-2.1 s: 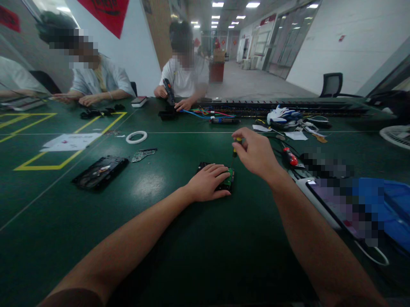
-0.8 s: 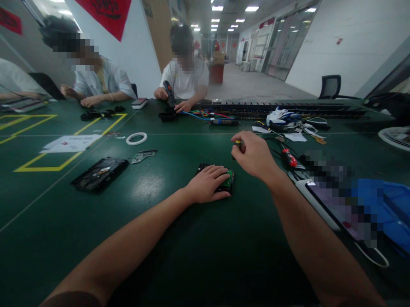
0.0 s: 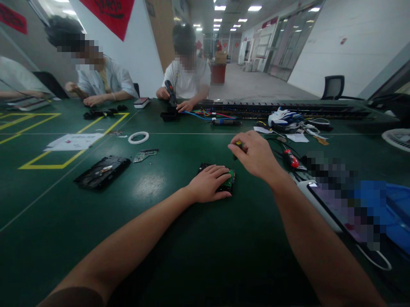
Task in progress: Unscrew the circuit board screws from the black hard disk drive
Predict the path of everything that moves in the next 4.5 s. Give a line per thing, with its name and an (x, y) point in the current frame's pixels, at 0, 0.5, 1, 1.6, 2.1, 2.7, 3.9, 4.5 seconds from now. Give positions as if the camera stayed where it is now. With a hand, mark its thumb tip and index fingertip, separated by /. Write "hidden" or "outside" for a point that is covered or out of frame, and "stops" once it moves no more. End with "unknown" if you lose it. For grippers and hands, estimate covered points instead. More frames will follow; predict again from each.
left hand: (231, 197)/(233, 176) (231, 197)/(234, 176) (230, 196)/(234, 176) (231, 196)/(234, 176) (231, 196)/(234, 175) (232, 195)/(233, 174) (231, 195)/(233, 175) (232, 194)/(229, 160)

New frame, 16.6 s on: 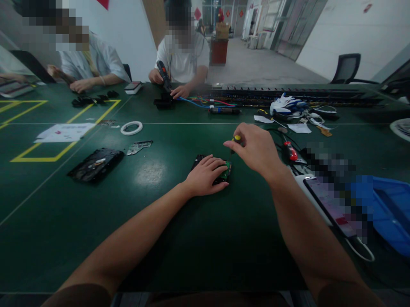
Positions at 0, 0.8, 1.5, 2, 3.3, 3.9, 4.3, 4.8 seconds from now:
right hand: (228, 142)/(234, 138) (236, 138)/(230, 135) (238, 138)/(228, 134) (232, 139)/(229, 136) (232, 138)/(226, 134) (236, 141)/(233, 132) (233, 141)/(228, 134) (235, 139)/(230, 132)

